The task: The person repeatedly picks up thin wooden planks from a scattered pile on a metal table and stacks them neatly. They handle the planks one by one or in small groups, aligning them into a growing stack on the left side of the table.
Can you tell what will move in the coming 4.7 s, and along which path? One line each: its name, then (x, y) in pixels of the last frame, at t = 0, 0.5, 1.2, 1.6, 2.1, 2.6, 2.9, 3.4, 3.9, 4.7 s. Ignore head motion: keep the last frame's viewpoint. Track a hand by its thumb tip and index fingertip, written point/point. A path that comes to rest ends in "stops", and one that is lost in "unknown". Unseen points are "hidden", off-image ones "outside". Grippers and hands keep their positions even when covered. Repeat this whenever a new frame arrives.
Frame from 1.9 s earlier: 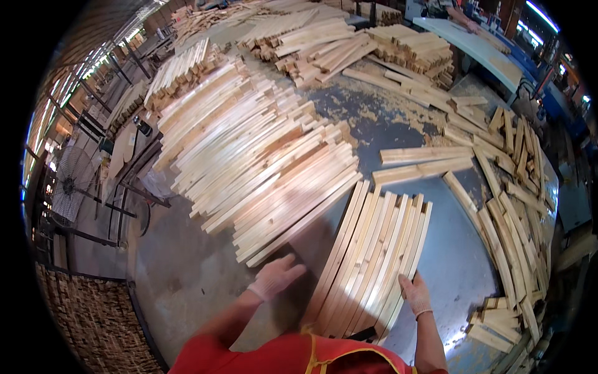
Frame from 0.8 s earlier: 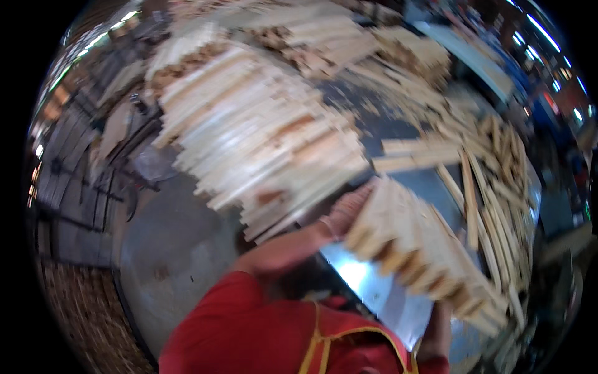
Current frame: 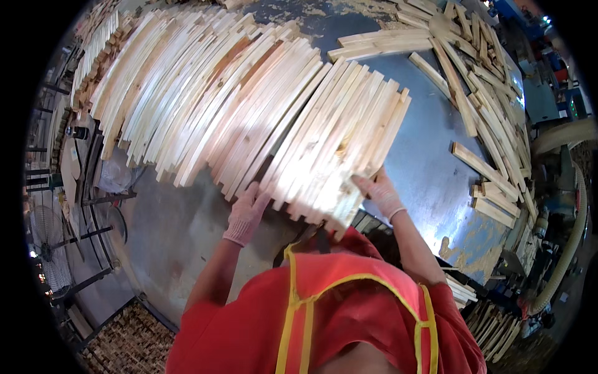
bundle of short wooden planks: (338, 145) (361, 150) (355, 47) outside outside stops
pair of wooden planks: (381, 44) (381, 44) (381, 44) (381, 44) (381, 44) (384, 42) (384, 33) (378, 34) (320, 125) (302, 110)
wooden plank: (455, 89) (455, 89) (455, 89) (455, 89) (455, 89) (388, 102) (387, 91) (446, 120) (341, 113) (325, 95)
left hand: (268, 195)/(260, 190) (332, 207)/(312, 177) (331, 98)/(289, 74) outside outside (351, 70)/(351, 48) (357, 56)/(357, 30) (368, 49)/(363, 36) (291, 190)/(282, 161) (133, 160)/(137, 164)
right hand: (359, 176)/(370, 163) (382, 185)/(385, 179) (386, 88)/(382, 84) outside outside (441, 113)/(451, 99) (426, 103)/(425, 87) (444, 156)/(443, 148) (311, 148)/(334, 134) (254, 137)/(270, 119)

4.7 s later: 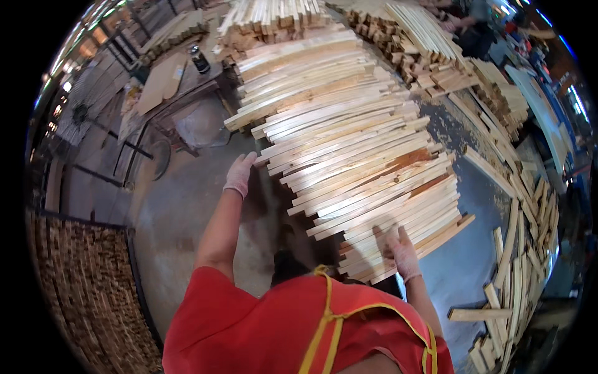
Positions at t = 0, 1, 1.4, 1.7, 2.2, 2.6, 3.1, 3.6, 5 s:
bundle of planks with a brown streak: (360, 168) (378, 191) (382, 174) (375, 175) (305, 22) (275, 11) (280, 3) stops
wide bundle of wooden planks: hidden hidden hidden hidden hidden hidden (366, 127) (394, 199) (392, 223)
left hand: (253, 153)/(249, 156) (306, 214)/(311, 187) (315, 195)/(322, 165) (295, 167)/(311, 142) (236, 21)/(255, 7) (238, 8)/(238, 11) (225, 9)/outside (293, 171)/(290, 176) (341, 197)/(349, 177)
right hand: (387, 237)/(398, 226) (407, 217)/(411, 226) (404, 215)/(408, 220) (397, 218)/(401, 223) (338, 26)/(347, 34) (276, 13)/(290, 25) (296, 60)/(306, 63) (377, 274)/(379, 280) (389, 293)/(400, 288)

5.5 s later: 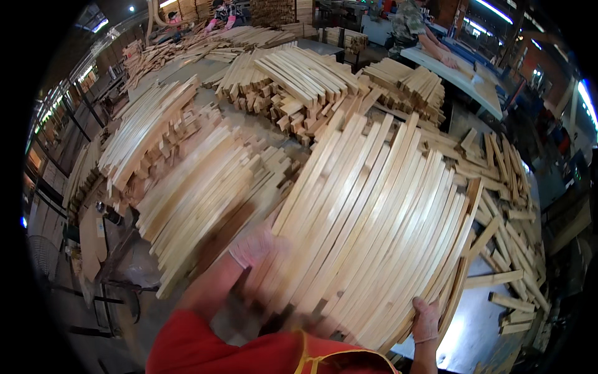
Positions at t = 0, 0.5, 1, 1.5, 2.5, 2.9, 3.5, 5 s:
wide bundle of wooden planks: (364, 229) (319, 86) (299, 86) (296, 73) stops
reddish wooden plank: hidden hidden hidden (393, 143) (398, 254) (362, 226) (320, 208) hidden
pale wooden plank: hidden hidden hidden (423, 150) (460, 267) (428, 261) (333, 210) (326, 226)
left hand: (292, 244)/(295, 200) (279, 63)/(272, 60) (243, 72)/(241, 73) (250, 85)/(254, 69) (387, 281)/(389, 279) (352, 252)/(353, 247) (311, 251)/(315, 238) (295, 262)/(292, 245)
right hand: (415, 300)/(426, 283) (356, 95)/(366, 97) (333, 87)/(333, 84) (339, 124)/(339, 127) (432, 273)/(450, 268) (405, 284)/(422, 272) (303, 301)/(300, 292) (353, 190)/(353, 184)

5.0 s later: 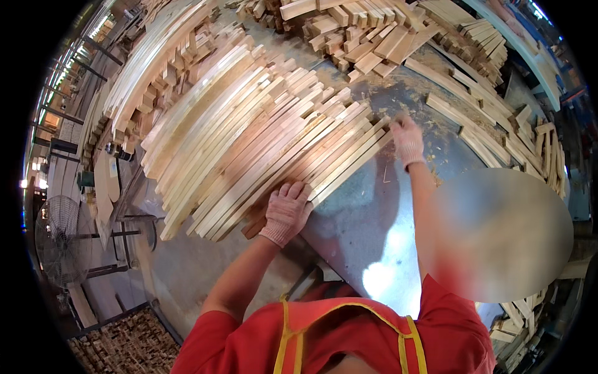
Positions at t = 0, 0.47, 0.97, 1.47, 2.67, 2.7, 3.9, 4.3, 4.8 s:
pale wooden plank: (353, 166) (337, 181) (330, 174) hidden hidden hidden hidden hidden hidden
long wooden plank: (462, 324) (462, 324) (462, 324) (436, 323) (424, 236) (415, 231) hidden hidden hidden
wooden plank: (488, 221) (488, 221) (488, 221) (488, 221) (488, 221) (488, 221) (488, 221) (471, 221) (416, 233)
wooden plank: hidden hidden (516, 247) (516, 247) (516, 247) (516, 247) (505, 260) (484, 251) (456, 236)
long wooden plank: hidden hidden hidden (474, 252) (474, 252) (474, 252) (434, 276) (404, 260) (391, 268)
left hand: (311, 204)/(310, 184) (316, 173)/(306, 159) (175, 145)/(169, 125) (343, 194)/(353, 167) (358, 238)/(359, 210) (371, 246)/(372, 220) (430, 271)/(431, 259) (425, 256)/(432, 225) (388, 265)/(384, 237)
right hand: (390, 130)/(392, 123) (365, 180)/(361, 181) (385, 240)/(393, 225) (431, 331)/(442, 325) (397, 269)/(395, 255) (378, 268)/(379, 251) (475, 256)/(484, 257) (433, 257)/(446, 251) (420, 244)/(428, 233)

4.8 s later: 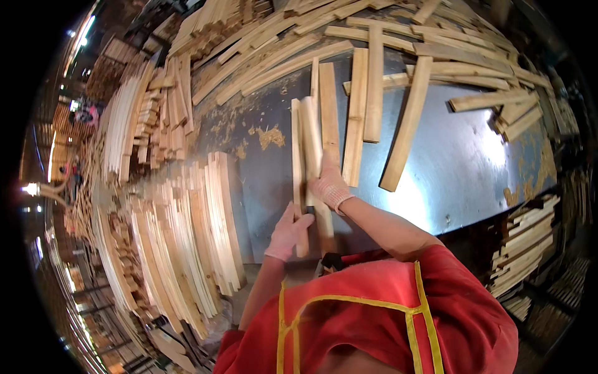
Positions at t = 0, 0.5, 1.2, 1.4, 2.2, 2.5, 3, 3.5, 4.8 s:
wooden plank: (299, 178) (303, 183) (292, 168) (287, 170) (238, 211) hidden hidden hidden hidden
wooden plank: (312, 145) (293, 156) (287, 164) (282, 152) (232, 199) hidden hidden hidden hidden
long wooden plank: (324, 215) (321, 235) (311, 249) (311, 249) (311, 249) (311, 249) (282, 178) (268, 193) (236, 212)
wooden plank: (375, 84) (352, 63) (299, 144) (293, 115) (296, 147) (308, 157) hidden hidden hidden
long wooden plank: (408, 123) (408, 123) (408, 123) (408, 123) (408, 123) (408, 123) (408, 123) (408, 123) (368, 126)
wooden plank: hidden hidden hidden hidden (327, 54) (327, 54) (327, 54) (334, 116) (345, 128)
left hand: (312, 218)/(294, 203) (317, 206)/(292, 192) (311, 208)/(283, 193) (315, 210)/(284, 192) (250, 253)/(228, 241) (295, 225)/(272, 209) (308, 215)/(282, 197) (282, 227)/(271, 208) (349, 208)/(352, 201)
right hand: (314, 178)/(316, 163) (366, 107)/(378, 97) (318, 223)/(317, 206) (320, 187)/(318, 187) (306, 172)/(307, 150) (326, 192)/(321, 177) (359, 23)/(362, 23) (359, 156)/(350, 152) (360, 169)/(349, 171)

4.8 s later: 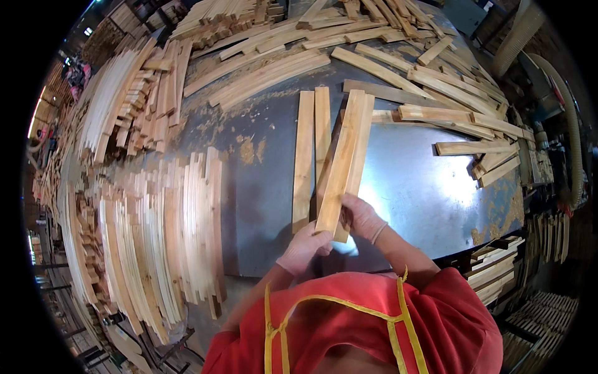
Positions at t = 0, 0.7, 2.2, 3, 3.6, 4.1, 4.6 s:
wooden plank: (303, 159) (304, 158) (252, 216) (225, 233) hidden hidden hidden
wooden plank: (322, 140) (322, 140) (259, 217) (232, 232) hidden hidden hidden
long wooden plank: (356, 159) (354, 167) (285, 232) (228, 255) hidden hidden hidden
wooden plank: (340, 161) (398, 64) hidden hidden hidden hidden hidden
wooden plank: hidden hidden (310, 165) (313, 168) (240, 216) (232, 226) (232, 226)
wooden plank: hidden hidden hidden (354, 148) (255, 203) (243, 226) (243, 226)
wooden plank: hidden hidden hidden (379, 85) (379, 85) (379, 85) (330, 75)
left hand: (328, 234)/(329, 227) (308, 229)/(293, 207) (261, 281)/(249, 262) (310, 226)/(292, 205) (272, 277)/(255, 259) (291, 240)/(275, 223) (286, 245)/(271, 226)
right hand: (342, 199)/(330, 198) (390, 121)/(389, 111) (282, 226)/(286, 216) (352, 148)/(356, 143) (261, 247)/(266, 233) (359, 112)/(368, 99) (357, 95)/(352, 75)

